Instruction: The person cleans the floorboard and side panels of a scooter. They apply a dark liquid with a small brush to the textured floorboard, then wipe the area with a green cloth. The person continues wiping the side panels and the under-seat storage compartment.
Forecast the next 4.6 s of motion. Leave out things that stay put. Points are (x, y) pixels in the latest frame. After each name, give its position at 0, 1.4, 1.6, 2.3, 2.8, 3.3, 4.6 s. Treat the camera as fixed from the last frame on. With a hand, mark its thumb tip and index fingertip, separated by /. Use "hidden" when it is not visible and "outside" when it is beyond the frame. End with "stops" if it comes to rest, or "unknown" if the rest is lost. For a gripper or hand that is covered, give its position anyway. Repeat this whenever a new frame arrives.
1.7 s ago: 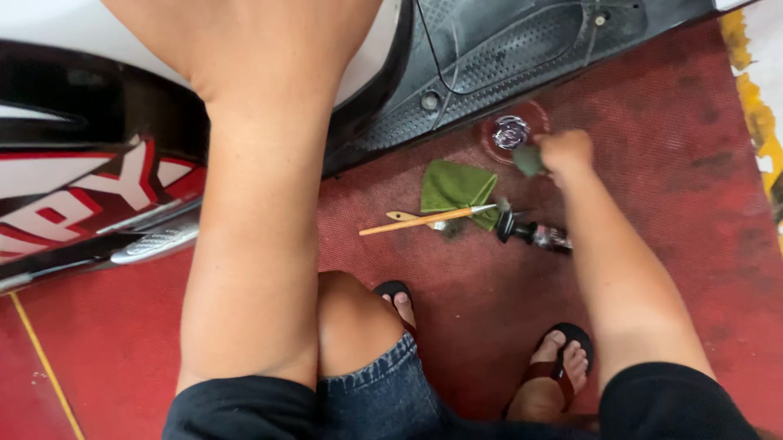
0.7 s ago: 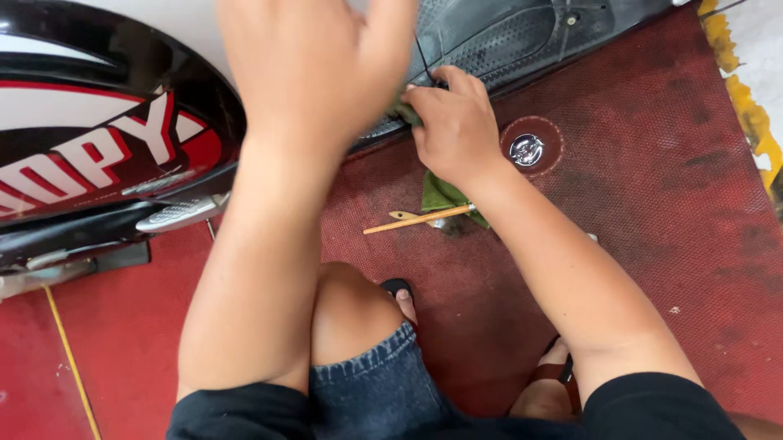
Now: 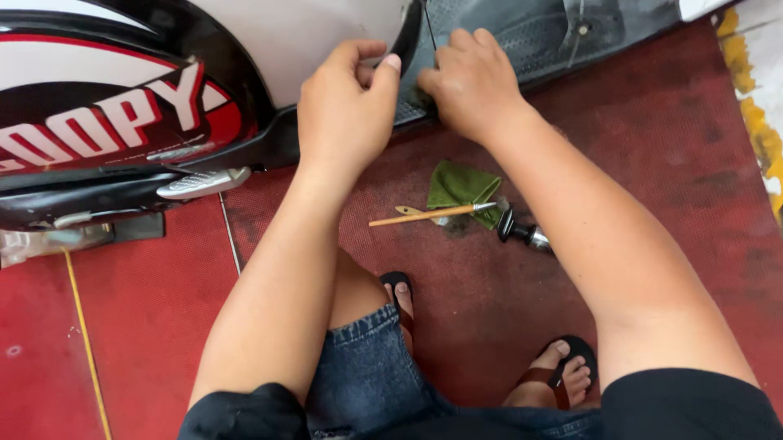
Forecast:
small dark green scrub pad: (422, 97) (425, 71) (428, 65) (419, 92) (448, 121) (451, 247) (451, 247)
long wooden-handled brush: (433, 214) (433, 214) (433, 214) (433, 214) (433, 214) (437, 214) (603, 171)
left hand: (392, 62)/(379, 52) (397, 68)/(389, 61) (399, 68)/(391, 62) (387, 71)/(381, 70) (393, 77)/(387, 73) (422, 75)/(413, 74) (446, 63)/(440, 60)
right hand: (432, 86)/(432, 90) (421, 86)/(441, 91) (427, 75)/(445, 82) (443, 91)/(429, 79) (451, 139)/(464, 126) (461, 210)/(461, 210) (552, 160)/(556, 150)

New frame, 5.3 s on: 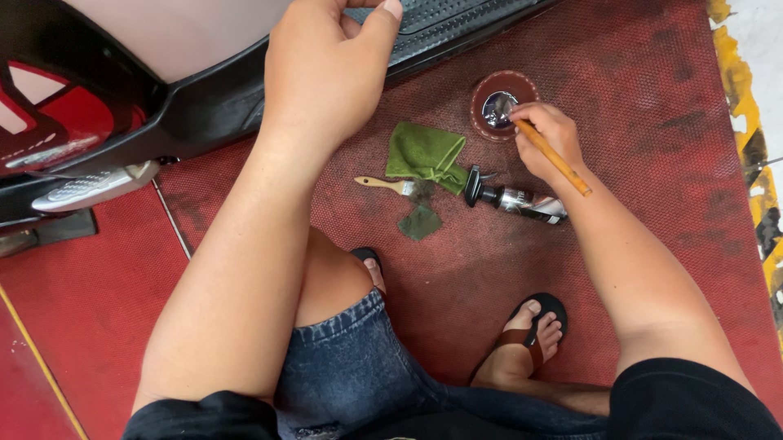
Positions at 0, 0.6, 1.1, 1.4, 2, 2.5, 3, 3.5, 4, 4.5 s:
long wooden-handled brush: (547, 150) (537, 153) (606, 99) (563, 54) (527, 52) (501, 122) (526, 60) (527, 20) (493, 21) (509, 34)
left hand: (388, 9)/(382, 6) (384, 8)/(372, 5) (346, 5)/outside outside (320, 4)/outside (318, 5)/(310, 0) (318, 9)/(311, 4) (312, 11)/(306, 6) (308, 13)/(301, 7) (304, 15)/(298, 4)
right hand: (517, 128)/(513, 117) (516, 129)/(508, 125) (502, 132)/(497, 127) (453, 49)/(458, 25) (412, 53)/(412, 45) (404, 75)/(397, 63) (399, 40)/(402, 38) (393, 34)/(398, 30) (383, 45)/(378, 35) (388, 47)/(385, 36)

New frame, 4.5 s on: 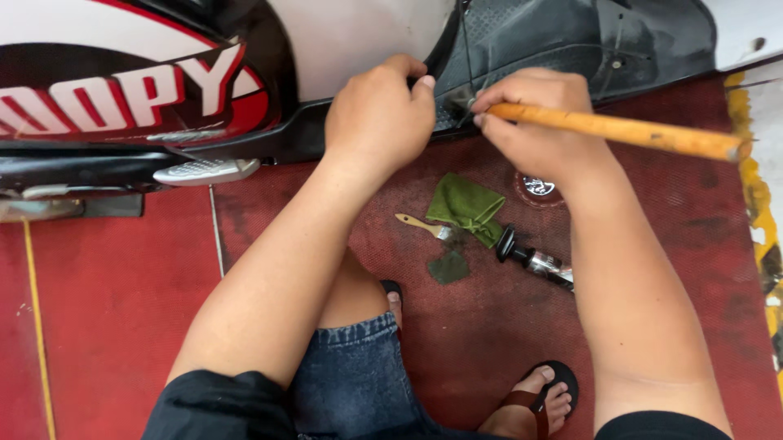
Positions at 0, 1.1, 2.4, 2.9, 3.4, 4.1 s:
long wooden-handled brush: (596, 126) (755, 88) (758, 22) hidden hidden (622, 56)
left hand: (425, 79)/(417, 69) (448, 82)/(439, 76) (443, 82)/(436, 75) stops
right hand: (482, 114)/(483, 106) (653, 75)/(650, 70) (656, 34)/(662, 29) unknown

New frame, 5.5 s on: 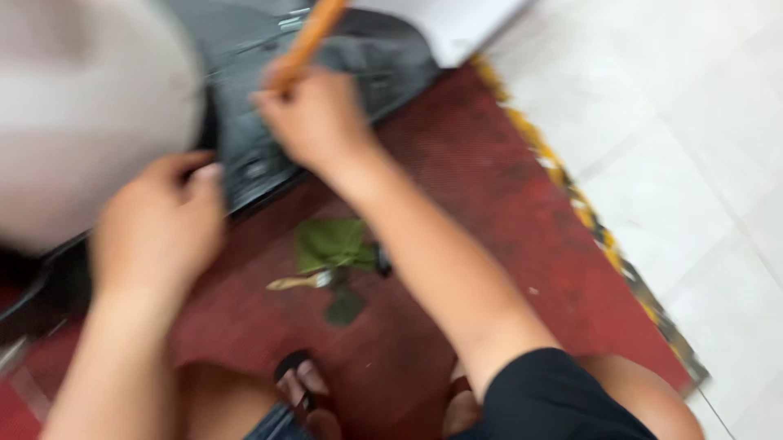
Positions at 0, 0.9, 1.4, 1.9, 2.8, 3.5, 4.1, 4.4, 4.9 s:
small dark green scrub pad: (344, 308) (344, 308) (344, 308) (344, 308) (256, 134) (254, 89) (291, 287) (282, 230) (265, 234)
long wooden-handled brush: (308, 39) (347, 90) (418, 215) (423, 236) stops
green microfiber cloth: (333, 246) (333, 246) (333, 246) (333, 246) (333, 246) (333, 246) (333, 246) (333, 246) (316, 254)
left hand: (212, 169)/(203, 158) (223, 167)/(215, 159) (232, 162)/(223, 152) (255, 165)/(252, 178) (215, 178)/(202, 164) (234, 188)/(224, 182) (301, 243)/(282, 190) (276, 242)/(275, 211) (264, 249)/(261, 211)
right hand: (258, 95)/(270, 90) (276, 114)/(290, 108) (450, 210)/(451, 205) (349, 300)/(334, 299) (272, 155)/(267, 132) (271, 102)/(255, 75) (310, 252)/(304, 255) (310, 233)/(309, 222) (328, 258)/(328, 236)

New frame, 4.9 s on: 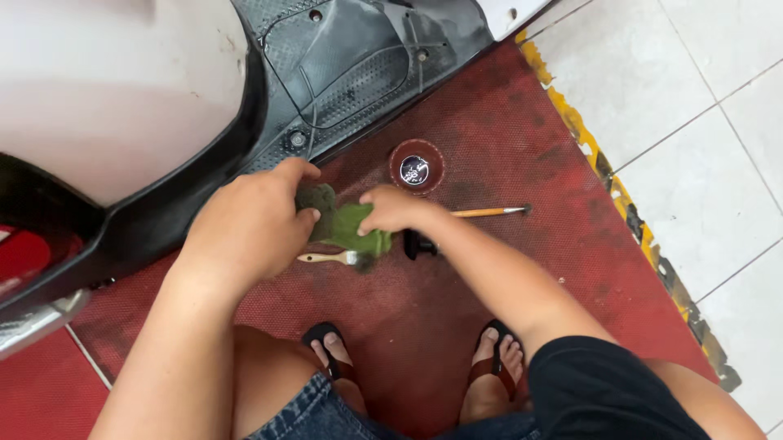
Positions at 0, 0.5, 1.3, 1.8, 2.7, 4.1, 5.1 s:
small dark green scrub pad: (316, 200) (314, 199) (319, 192) (327, 186) (325, 200) (355, 95) (418, 36)
green microfiber cloth: (355, 227) (469, 51) (260, 12) (277, 4) (396, 7) (432, 89) (332, 215)
left hand: (313, 216)/(310, 179) (306, 203)/(304, 168) (310, 194)/(310, 166) (311, 190)/(320, 167) (311, 201)/(316, 173) (344, 104)/(327, 69) (370, 204)/(374, 169)
right hand: (362, 234)/(362, 211) (535, 52)/(516, 0) (307, 96)/(267, 38) (300, 95)/(272, 49) (393, 38)/(401, 13) (432, 107)/(445, 87) (426, 56)/(425, 27)

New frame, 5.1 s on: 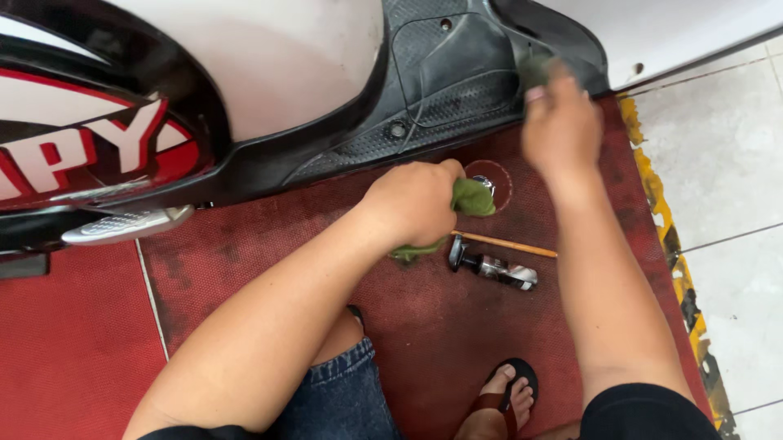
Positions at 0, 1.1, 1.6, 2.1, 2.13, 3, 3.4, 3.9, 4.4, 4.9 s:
small dark green scrub pad: (536, 70) (529, 52) (458, 20) (449, 28) (442, 34) (426, 95) (388, 137) (566, 22) outside (586, 41)
green microfiber cloth: (462, 202) (459, 199) (453, 196) (499, 237) (504, 244) (490, 239) (471, 249) (387, 140) (377, 131) (250, 194)
left hand: (445, 208)/(455, 178) (426, 213)/(438, 184) (430, 209)/(438, 178) (460, 268)/(467, 234) (467, 271)/(474, 237) (454, 249)/(464, 220) (443, 251)/(457, 222) (406, 152)/(422, 109) (360, 153)/(385, 127) (250, 239)/(273, 211)
right hand: (534, 89)/(543, 63) (532, 67)/(535, 50) (461, 39)/(456, 22) (458, 46)/(454, 26) (449, 57)/(444, 40) (446, 109)/(422, 78) (405, 162)/(378, 128) (590, 46)/(572, 15) (609, 18)/outside (602, 60)/(579, 29)

